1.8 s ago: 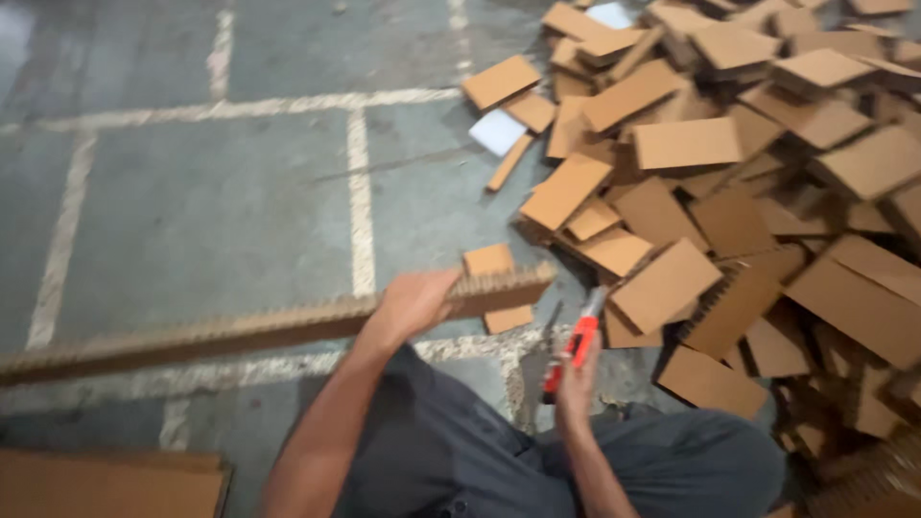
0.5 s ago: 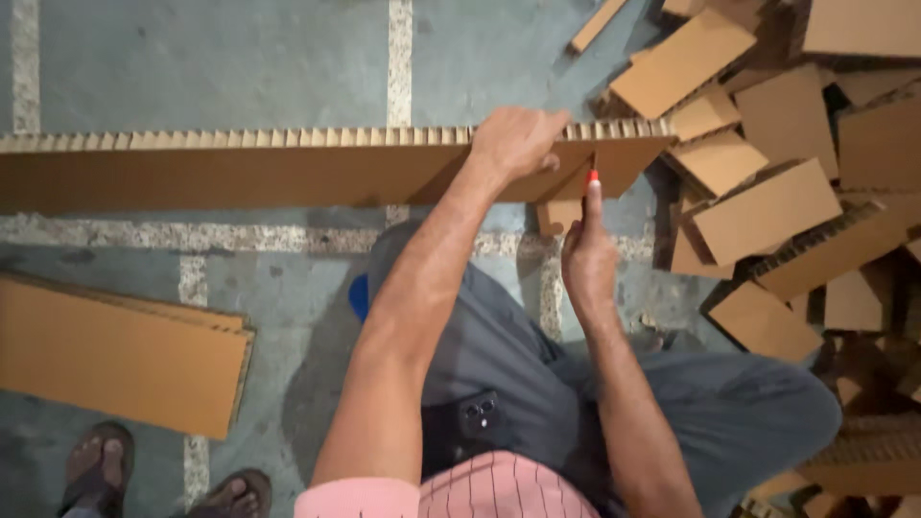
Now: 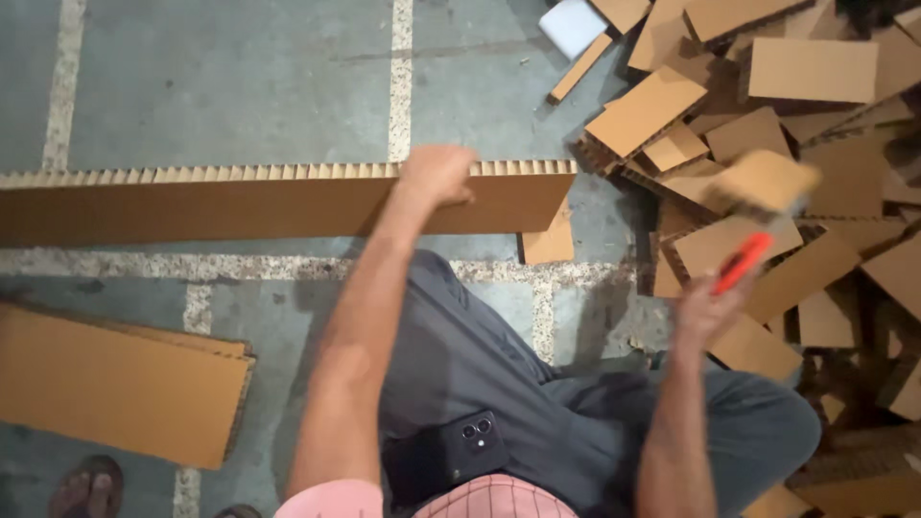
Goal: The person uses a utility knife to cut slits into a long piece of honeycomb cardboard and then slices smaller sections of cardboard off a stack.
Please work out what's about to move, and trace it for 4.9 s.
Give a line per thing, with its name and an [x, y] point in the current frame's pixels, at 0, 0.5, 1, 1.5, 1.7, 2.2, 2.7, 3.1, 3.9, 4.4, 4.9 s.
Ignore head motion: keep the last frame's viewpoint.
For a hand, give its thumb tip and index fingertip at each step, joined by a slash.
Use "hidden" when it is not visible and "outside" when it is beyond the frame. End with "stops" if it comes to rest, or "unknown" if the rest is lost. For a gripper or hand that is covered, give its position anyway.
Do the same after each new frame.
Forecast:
long honeycomb cardboard strip: [288, 201] [314, 210] [331, 208] [270, 211] [285, 217] [310, 212] [292, 205] [291, 219] [262, 217] [313, 219] [289, 216]
red utility knife: [741, 263] [567, 209] [562, 204] [730, 268] [676, 237] [564, 195] [535, 237] [667, 244] [606, 188] [768, 184] [573, 200]
small cardboard block: hidden hidden hidden [759, 82] [726, 106] stops
small cardboard block: hidden hidden hidden hidden hidden hidden hidden [586, 157] [568, 155] [829, 97] [896, 215]
left hand: [478, 199]/[475, 171] [526, 191]/[515, 166] [527, 193]/[518, 169] [476, 200]/[474, 171] [502, 195]/[493, 168] [530, 192]/[522, 168] [524, 185]/[515, 159] [467, 189]/[467, 165] [403, 205]/[403, 179] [453, 208]/[444, 189] [505, 182]/[498, 157]
right hand: [689, 272]/[726, 253] [559, 253]/[575, 211] [556, 257]/[571, 216] [682, 273]/[722, 260] [649, 267]/[693, 232] [561, 246]/[575, 199] [542, 276]/[546, 239] [645, 266]/[675, 226] [581, 207]/[599, 198] [755, 169]/[737, 174] [565, 242]/[586, 202]

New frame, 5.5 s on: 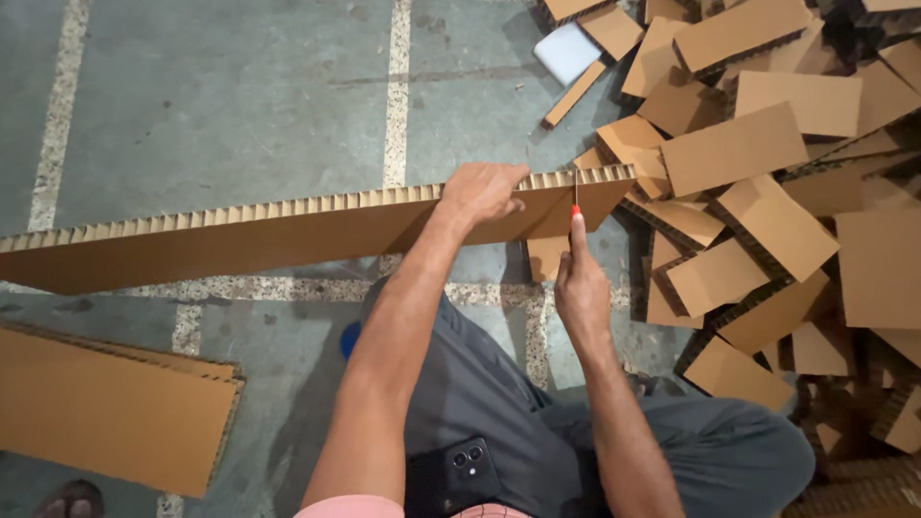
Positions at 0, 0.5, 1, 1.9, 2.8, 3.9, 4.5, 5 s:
long honeycomb cardboard strip: [317, 232] [290, 235] [327, 219] [332, 212] [444, 199] [441, 196] [387, 199] [332, 210]
red utility knife: [576, 214] [556, 264] [573, 308] stops
small cardboard block: hidden [604, 144] [604, 144] [593, 33] [773, 218] [840, 279] hidden hidden
right hand: [565, 257]/[582, 215] [562, 291]/[577, 262] [577, 278]/[590, 258] [565, 127]/[585, 82] [711, 263]/[742, 233] [811, 347]/[870, 303] [898, 287]/outside [619, 178]/[624, 134]

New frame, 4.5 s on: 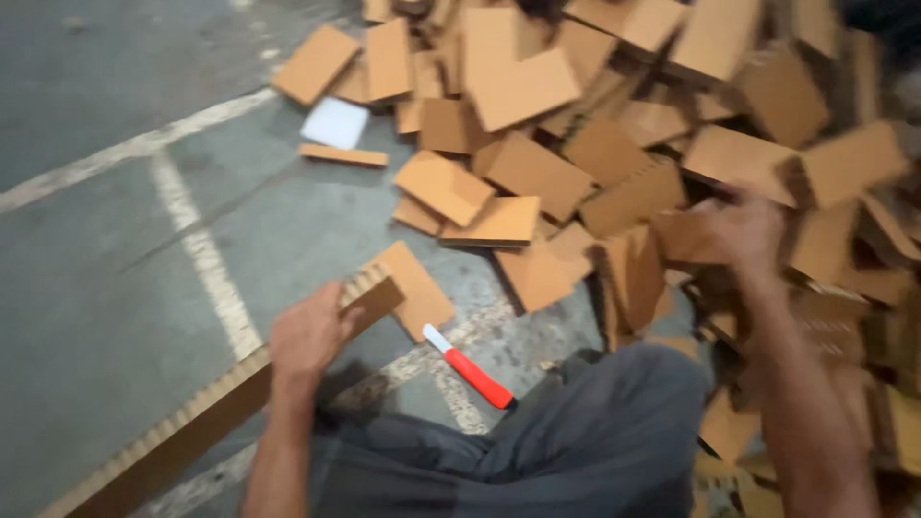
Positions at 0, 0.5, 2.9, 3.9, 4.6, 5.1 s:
long honeycomb cardboard strip: [216, 403] [157, 455] [206, 407] [190, 425] [188, 433] [206, 404]
small cardboard block: hidden hidden [548, 264] [543, 285] [532, 248] [558, 312]
right hand: [710, 209]/[731, 194] [453, 227]/[433, 190] [782, 165]/[821, 135] [569, 292]/[538, 256] [563, 254]/[536, 214] [581, 309]/[551, 276]

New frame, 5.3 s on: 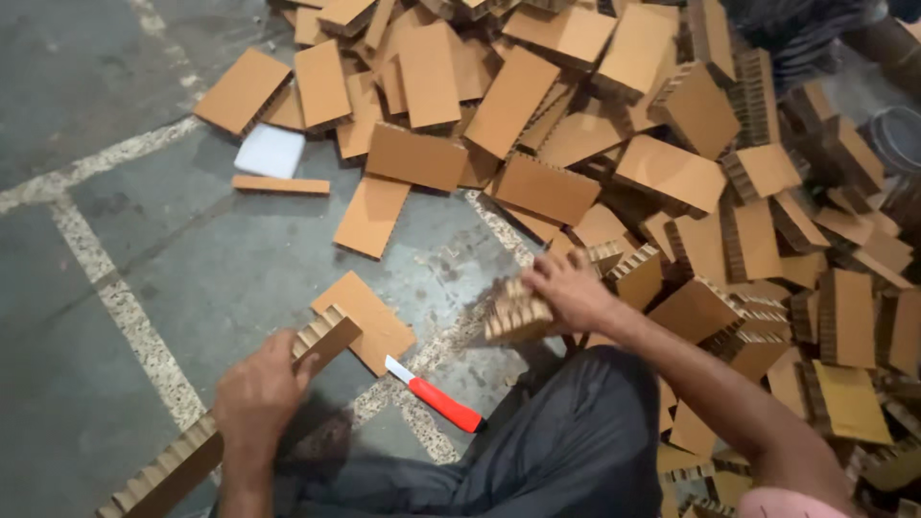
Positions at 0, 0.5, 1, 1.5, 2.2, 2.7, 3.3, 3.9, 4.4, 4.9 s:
long honeycomb cardboard strip: [223, 424] [107, 512] [99, 510] [117, 495] [147, 478] [268, 380] [280, 367] [224, 404] [278, 380] [258, 376]
small cardboard block: [512, 101] [512, 101] [512, 101] [512, 101] [512, 101] [512, 101] [512, 101] [512, 101] [515, 118] [438, 189]
small cardboard block: [417, 155] [417, 155] [389, 150] [378, 238] [527, 221] [490, 225] [863, 68] hidden hidden hidden
left hand: [316, 357]/[291, 341] [317, 353]/[292, 337] [318, 354]/[299, 346] [321, 359]/[303, 354] [312, 356]/[296, 346] [310, 359]/[289, 348] [308, 353]/[286, 338] [303, 364]/[286, 340] [299, 374]/[280, 348] [312, 356]/[289, 338]
right hand: [546, 321]/[531, 275] [625, 178]/[657, 150] [423, 181]/[431, 130] [407, 250]/[378, 217] [545, 241]/[559, 175] [509, 270]/[507, 206] [792, 160]/[834, 132] [496, 240]/[490, 220] [503, 137]/[493, 115] [452, 213]/[459, 168]

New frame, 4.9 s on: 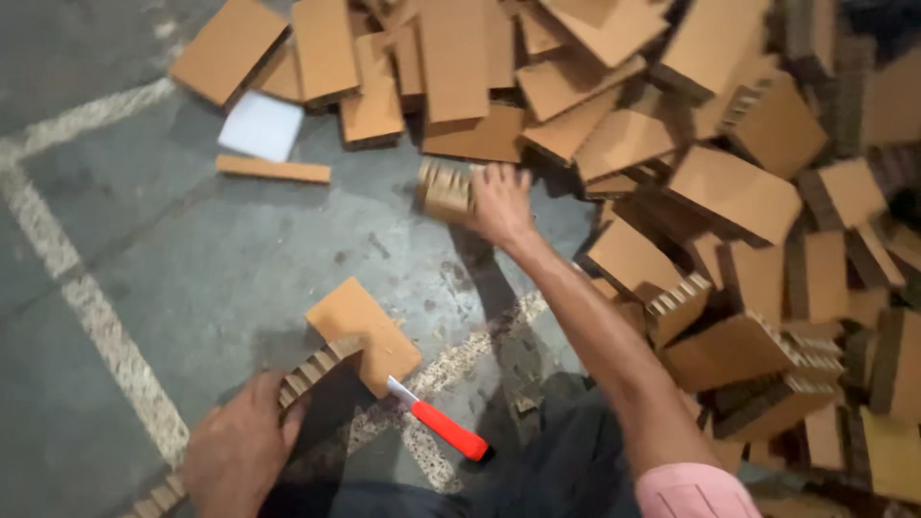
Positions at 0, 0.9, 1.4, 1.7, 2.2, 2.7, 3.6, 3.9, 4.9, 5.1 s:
long honeycomb cardboard strip: [245, 432] [235, 449] [237, 444] [213, 477] [234, 447] [279, 381] [271, 400] [244, 414] [245, 438] [174, 496]
small cardboard block: [453, 194] [598, 313] [899, 129] outside hidden hidden hidden hidden hidden hidden
small cardboard block: [734, 194] [734, 194] [734, 194] [734, 194] [734, 194] [734, 194] [734, 194] [723, 192] outside [913, 208]
small cardboard block: hidden hidden [579, 356] [579, 356] [591, 316] [584, 283] outside hidden hidden hidden
left hand: [307, 403]/[281, 381] [293, 402]/[267, 381] [294, 403]/[264, 390] [296, 415]/[267, 396] [297, 402]/[271, 381] [295, 382]/[267, 358] [296, 393]/[266, 373] [282, 404]/[255, 382] [299, 394]/[268, 372] [298, 397]/[266, 381]
right hand: [467, 219]/[478, 168] [619, 345]/[633, 283] [856, 193]/outside [634, 321]/[648, 302] [607, 320]/[592, 290] [595, 315]/[591, 260] [886, 191]/outside [663, 244]/[710, 181] outside [594, 264]/[605, 245]

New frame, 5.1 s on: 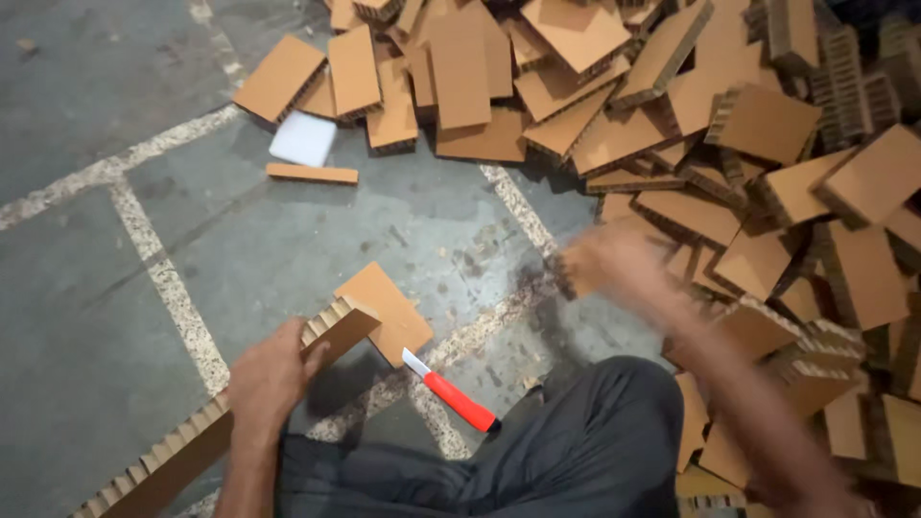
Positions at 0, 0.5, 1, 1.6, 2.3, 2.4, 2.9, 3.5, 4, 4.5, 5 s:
long honeycomb cardboard strip: [223, 417] [273, 355] [252, 392] [153, 466] [165, 470] [173, 466] [124, 500] [184, 451] [190, 441] [195, 434] [195, 434]
red utility knife: [453, 394] [426, 394] [467, 348] [338, 388] [338, 365] [356, 356] [395, 380] [347, 403] [333, 385] [323, 381] [316, 384]
left hand: [325, 352]/[301, 338] [302, 350]/[280, 305] [311, 352]/[298, 337] [337, 339]/[320, 317] [341, 347]/[321, 326] [340, 343]/[322, 325] [337, 343]/[317, 324] [356, 330]/[340, 310] [355, 328]/[339, 303] stops
right hand: [591, 255]/[603, 239] [450, 391]/[450, 374] [474, 346]/[467, 347] [413, 367]/[401, 329] [417, 354]/[402, 315] [426, 355]/[411, 314] [443, 363]/[417, 334] [417, 369]/[403, 328] [415, 360]/[399, 321] stops

